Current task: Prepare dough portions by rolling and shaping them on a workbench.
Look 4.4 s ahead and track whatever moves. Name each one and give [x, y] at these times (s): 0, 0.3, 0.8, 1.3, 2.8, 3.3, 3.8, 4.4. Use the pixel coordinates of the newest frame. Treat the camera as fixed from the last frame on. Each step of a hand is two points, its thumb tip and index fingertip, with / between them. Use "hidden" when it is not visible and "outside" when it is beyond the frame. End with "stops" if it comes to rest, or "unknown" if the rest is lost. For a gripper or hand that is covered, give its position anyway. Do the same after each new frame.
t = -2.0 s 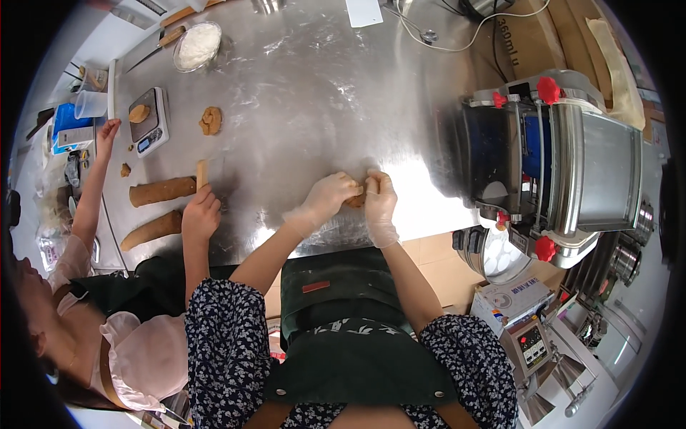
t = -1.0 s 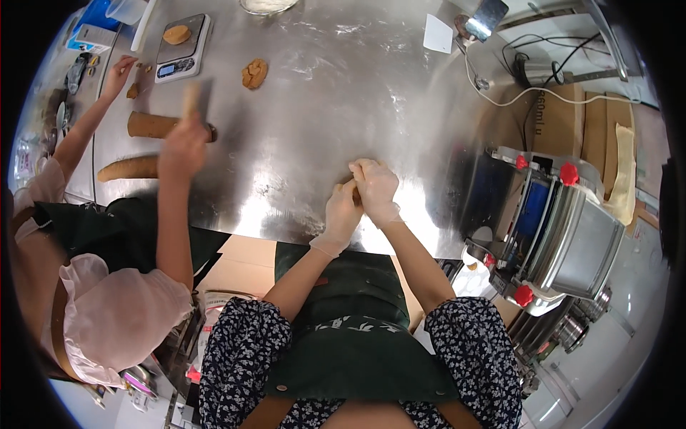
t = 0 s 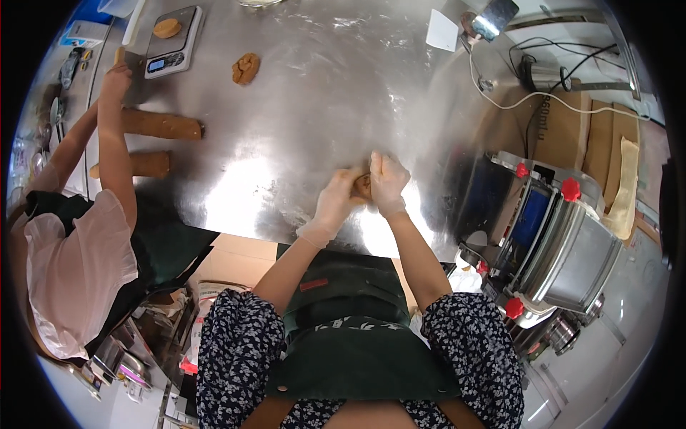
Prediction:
brown dough portion: [363, 188] [370, 191] [375, 194] [372, 202] [365, 196] [361, 203] [367, 209] [376, 217]
left hand: [359, 194]/[362, 183] [367, 200]/[367, 188] [369, 204]/[373, 193] [368, 208]/[376, 193] [358, 207]/[373, 184] [357, 213]/[369, 192] [362, 225]/[382, 194] [378, 215]/[370, 177]
right hand: [374, 156]/[375, 171] [378, 167]/[380, 181] [385, 171]/[386, 178] [393, 179]/[393, 185] [384, 175]/[381, 182] [382, 186]/[378, 195] [394, 213]/[391, 209] [395, 199]/[370, 184]

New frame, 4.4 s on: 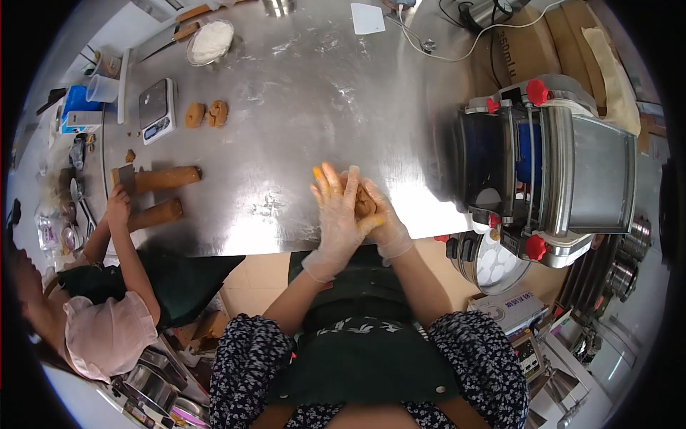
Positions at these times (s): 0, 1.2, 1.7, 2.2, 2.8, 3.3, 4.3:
brown dough portion: [361, 201] [368, 193] [377, 194] [387, 193] [391, 195] [368, 198] hidden
left hand: [365, 199]/[341, 164] [382, 191]/[372, 156] [381, 184]/[379, 156] [395, 185]/[384, 155] [392, 184]/[386, 153] [369, 188]/[364, 157] [300, 202]/[280, 177]
right hand: [373, 178]/[348, 172] [393, 165]/[347, 169] [406, 168]/[360, 163] [408, 172]/[373, 162] [391, 164]/[366, 165] [376, 160]/[341, 167] [321, 180]/[342, 153]

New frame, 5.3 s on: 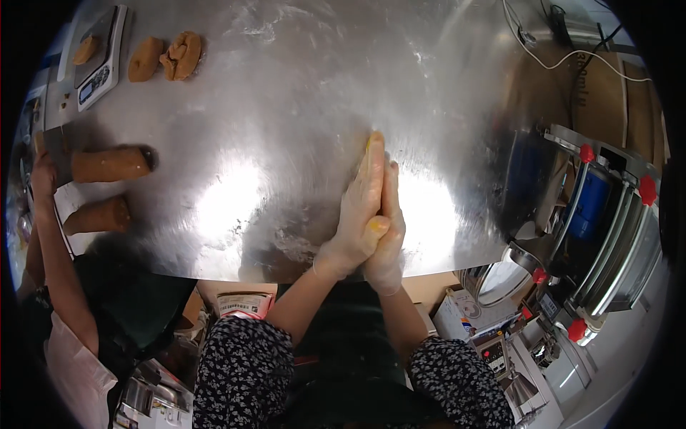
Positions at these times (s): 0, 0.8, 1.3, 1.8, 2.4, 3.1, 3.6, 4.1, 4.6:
brown dough portion: hidden [374, 226] [372, 227] [371, 229] [366, 228] [372, 221] [376, 216] [367, 221] [386, 213]
left hand: [381, 226]/[365, 149] [372, 265]/[353, 181] [366, 257]/[347, 178] [364, 269]/[357, 178] [348, 254]/[340, 181] [394, 202]/[371, 122] [377, 228]/[367, 166] [369, 235]/[340, 170] [370, 213]/[354, 148]
right hand: [433, 219]/[406, 156] [408, 222]/[395, 149] [380, 234]/[379, 181] [404, 230]/[390, 165] [388, 235]/[390, 185] [390, 214]/[385, 158] [399, 206]/[390, 139] [398, 226]/[394, 166] [430, 219]/[411, 167]

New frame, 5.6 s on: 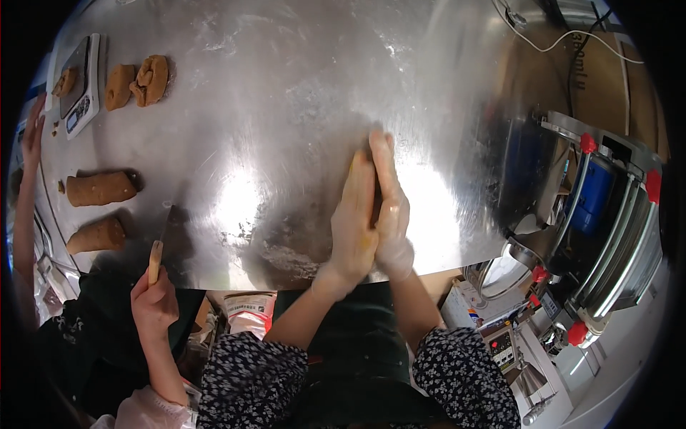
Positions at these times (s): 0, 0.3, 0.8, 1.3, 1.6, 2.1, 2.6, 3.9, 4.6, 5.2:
brown dough portion: [376, 210] [376, 217] [375, 228] [374, 229] [377, 221] [382, 230] [511, 277] [506, 246] stops
brown dough portion: [151, 80] [151, 80] [151, 80] [151, 80] [151, 80] [151, 80] [151, 80] [151, 80] [151, 80] [236, 154]
left hand: [373, 229]/[359, 163] [372, 216]/[361, 151] [371, 244]/[353, 186] [371, 231]/[356, 167] [340, 238]/[329, 195] [322, 224]/[319, 198] [395, 211]/[392, 188] [402, 207]/[400, 192] [223, 117]/[179, 91] [251, 157]/[237, 131]
right hand: [395, 204]/[385, 146] [390, 217]/[382, 160] [408, 216]/[400, 148] [404, 225]/[389, 174] [419, 224]/[414, 182] [378, 235]/[385, 214] [496, 273]/[514, 267] [437, 206]/[454, 178] [454, 158]/[465, 133] [456, 162]/[466, 139]

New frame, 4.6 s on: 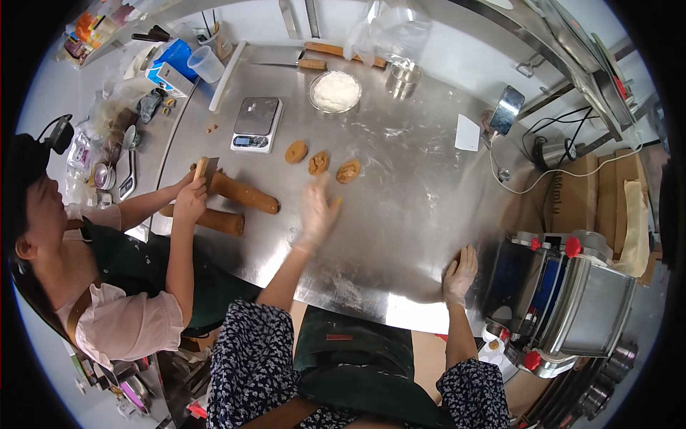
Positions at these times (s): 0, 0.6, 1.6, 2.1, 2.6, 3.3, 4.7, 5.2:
brown dough portion: [318, 163] [343, 223] [376, 261] [391, 278] [396, 275] hidden [390, 271] [395, 271]
left hand: [341, 202]/[329, 177] [345, 230]/[345, 212] [359, 284]/[354, 268] [378, 273]/[377, 266] [394, 287]/[398, 278] [381, 288]/[395, 275] [391, 280]/[390, 271] [388, 277]/[388, 270]
right hand: [455, 262]/[464, 247] [456, 265]/[464, 251] [394, 249]/[395, 244] [393, 241]/[396, 246] [401, 253]/[405, 249] [403, 263]/[408, 258] [396, 241]/[401, 252] [406, 247]/[408, 259]

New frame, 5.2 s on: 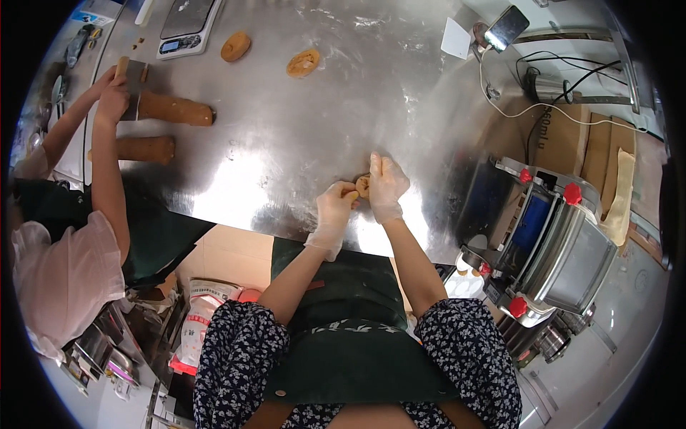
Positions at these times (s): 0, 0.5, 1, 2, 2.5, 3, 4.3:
brown dough portion: [363, 187] [371, 192] [378, 191] [367, 197] [362, 200] [360, 199] [371, 192]
left hand: [354, 193]/[354, 185] [365, 203]/[367, 194] [369, 198]/[373, 188] [357, 208]/[370, 188] [364, 218]/[366, 199] [363, 204]/[360, 192] [341, 208]/[342, 194]
right hand: [377, 158]/[379, 173] [376, 169]/[376, 179] [393, 169]/[388, 171] [381, 184]/[384, 177] [385, 192]/[379, 191] [350, 159]/[362, 172] [384, 164]/[385, 174]

